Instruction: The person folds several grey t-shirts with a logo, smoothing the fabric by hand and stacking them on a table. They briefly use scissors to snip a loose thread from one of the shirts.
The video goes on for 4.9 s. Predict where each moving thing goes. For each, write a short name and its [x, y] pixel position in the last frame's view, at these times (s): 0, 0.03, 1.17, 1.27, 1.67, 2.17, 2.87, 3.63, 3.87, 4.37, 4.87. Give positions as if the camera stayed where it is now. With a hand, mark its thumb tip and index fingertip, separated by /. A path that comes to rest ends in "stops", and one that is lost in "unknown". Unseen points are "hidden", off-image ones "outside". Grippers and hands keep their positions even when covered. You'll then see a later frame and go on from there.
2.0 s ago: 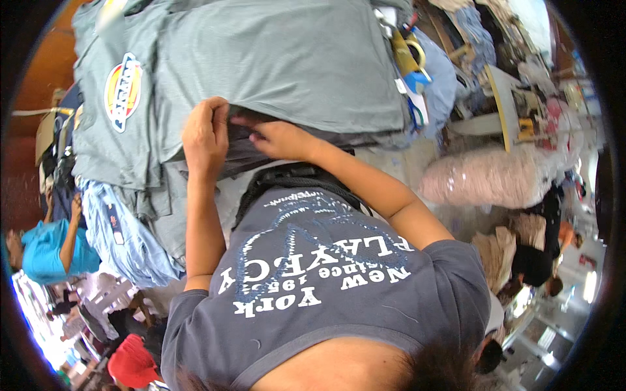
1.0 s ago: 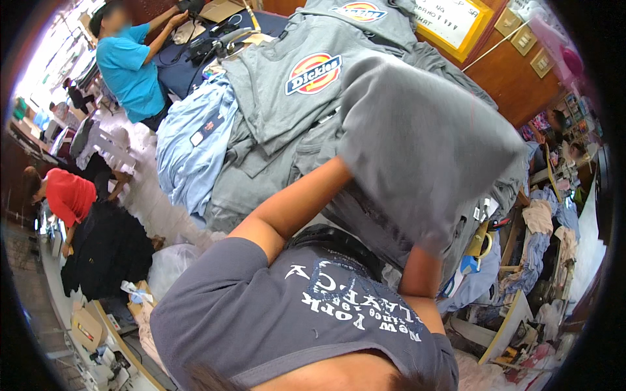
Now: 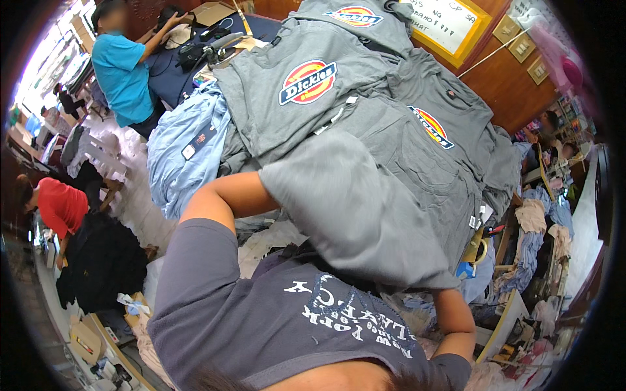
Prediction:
grey Dickies t-shirt: [357, 210] [357, 205] [400, 215] [397, 214] [394, 225] [399, 214] [426, 197] [429, 211] [428, 231] [487, 226] [430, 147]
left hand: [390, 223]/[408, 213] [394, 208]/[413, 203] [334, 105]/[338, 102] [334, 105]/[331, 101] [335, 245]/[339, 237] [354, 183]/[364, 183] [373, 237]/[392, 228] [434, 248]/[442, 238] [428, 235]/[437, 217] [398, 220]/[405, 209] [311, 43]/[318, 30]

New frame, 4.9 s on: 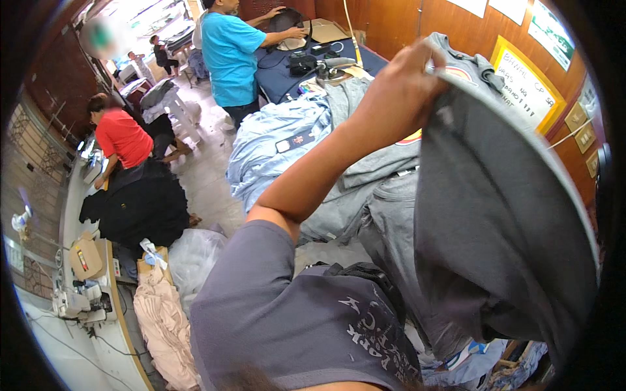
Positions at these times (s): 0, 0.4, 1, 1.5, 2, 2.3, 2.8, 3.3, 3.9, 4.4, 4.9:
grey Dickies t-shirt: [494, 215] [459, 245] [500, 224] [453, 248] [444, 254] [444, 257] [443, 256] [446, 254] [452, 244] [460, 236] [443, 250]
left hand: [439, 97]/[448, 89] [482, 120]/[481, 115] [429, 134]/[434, 140] [375, 193]/[379, 185] [374, 193]/[375, 191] [374, 193]/[375, 190] [369, 189]/[369, 186] [373, 192]/[373, 188] [374, 194]/[374, 190] [381, 165]/[396, 161] [360, 164]/[366, 158]
right hand: [569, 313]/[571, 304] [567, 284]/[567, 277] [547, 344]/[546, 336] [453, 353]/[465, 351] [448, 343]/[462, 352] [446, 344]/[459, 355] [446, 344]/[458, 353] [443, 350]/[452, 358] [443, 351]/[451, 359] [441, 350]/[450, 360] [444, 338]/[455, 351]

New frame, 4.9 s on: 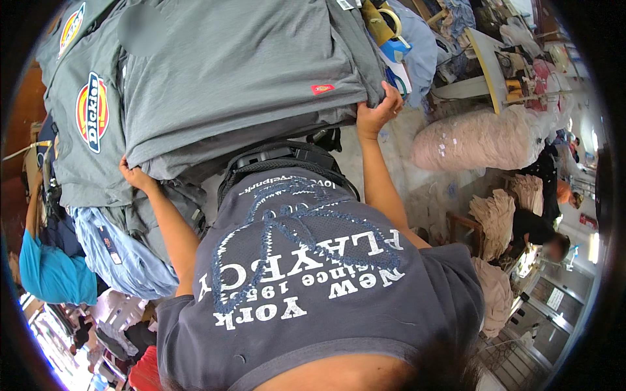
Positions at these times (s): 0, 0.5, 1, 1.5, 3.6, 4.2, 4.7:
grey Dickies t-shirt: [240, 73] [244, 74] [246, 78] [240, 86] [247, 58] [248, 60] [242, 60]
left hand: [135, 162]/[128, 155] [134, 164]/[128, 157] [135, 165]/[128, 157] [127, 184]/[119, 179] unknown
right hand: [362, 92]/[386, 84] [363, 93]/[377, 85] [374, 104]/[374, 105] [366, 115]/[362, 116] outside outside [364, 48]/[365, 45]

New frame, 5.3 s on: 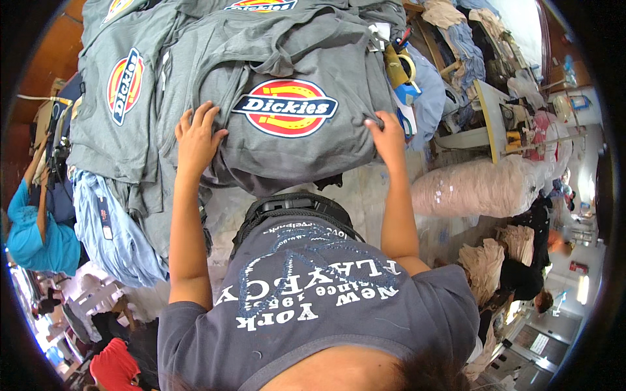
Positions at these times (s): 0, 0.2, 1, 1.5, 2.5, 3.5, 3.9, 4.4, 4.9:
grey Dickies t-shirt: [293, 108] [294, 104] [290, 122] [303, 193] [320, 192] [331, 188] [299, 189] [275, 116] [277, 111]
left hand: [220, 129]/[215, 108] [201, 138]/[195, 127] [277, 134]/[266, 126] [232, 185]/[237, 174] [250, 168]/[252, 159] [234, 192]/[254, 208] [136, 211]/[164, 180] [192, 79]/[191, 64] [188, 76]/[179, 62]
right hand: [372, 124]/[381, 112] [395, 129]/[394, 121] [356, 83]/[353, 79] [368, 195]/[364, 193] [388, 193]/[377, 193] [455, 153]/[430, 130] [485, 155]/[468, 140] [345, 32]/[338, 35] [375, 44]/[376, 47]

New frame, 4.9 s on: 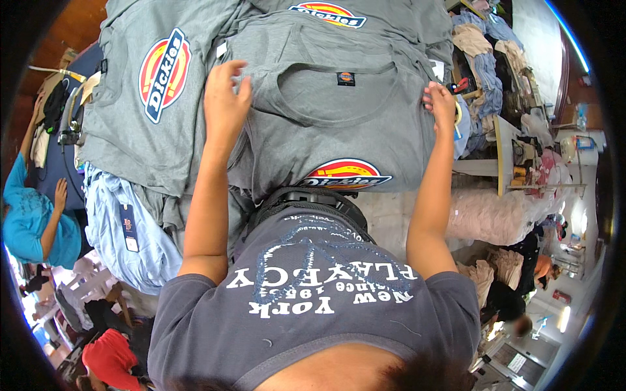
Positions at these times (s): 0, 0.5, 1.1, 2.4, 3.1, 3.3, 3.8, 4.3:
grey Dickies t-shirt: [337, 137] [333, 140] [338, 140] [357, 135] stops
blue-handled scissors: hidden hidden [440, 160] [379, 163] [360, 156] [359, 155] [351, 140] [352, 139]
left hand: [249, 81]/[240, 63] [277, 89]/[261, 76] [261, 72]/[254, 74] [316, 98]/[319, 101] [311, 107]/[312, 106] [314, 110]/[315, 110] stops
right hand: [430, 83]/[428, 84] [401, 83]/[404, 78] [438, 140]/[438, 136] [383, 184]/[372, 157] [373, 178]/[355, 156] [371, 173]/[353, 151] [365, 162]/[348, 141] [368, 160]/[353, 138]

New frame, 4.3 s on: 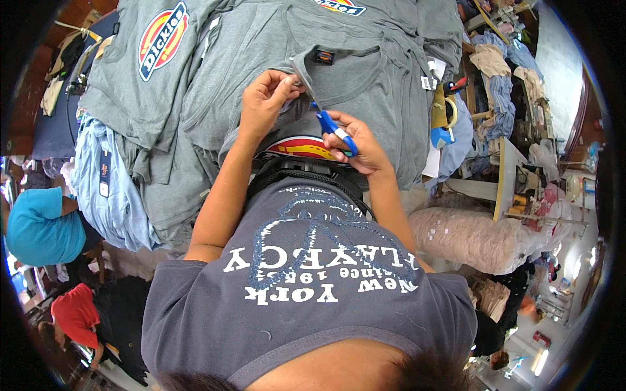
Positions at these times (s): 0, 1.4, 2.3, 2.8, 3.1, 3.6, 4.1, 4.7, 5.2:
grey Dickies t-shirt: [333, 108] [320, 119] [294, 119] [289, 128] [297, 125] [307, 168] [305, 192] [313, 112] [320, 110]
blue-handled scissors: [319, 110] [431, 163] [431, 163] [431, 163] [431, 163] [431, 163] [431, 163] hidden hidden
left hand: [288, 80]/[291, 81] [255, 73]/[274, 78] [190, 90]/[216, 84] [200, 97]/[229, 89] [182, 134]/[199, 114] [202, 152]/[220, 149] [131, 155]/[156, 129] [239, 13]/[248, 20] [256, 23]/[245, 12]
right hand: [337, 138]/[328, 116] [408, 79]/[414, 83] [373, 76]/[382, 70] [362, 77]/[372, 78] [420, 99]/[406, 95] [414, 190]/[395, 179] [490, 222]/[470, 207] [416, 51]/[397, 49] [406, 56]/[409, 50]

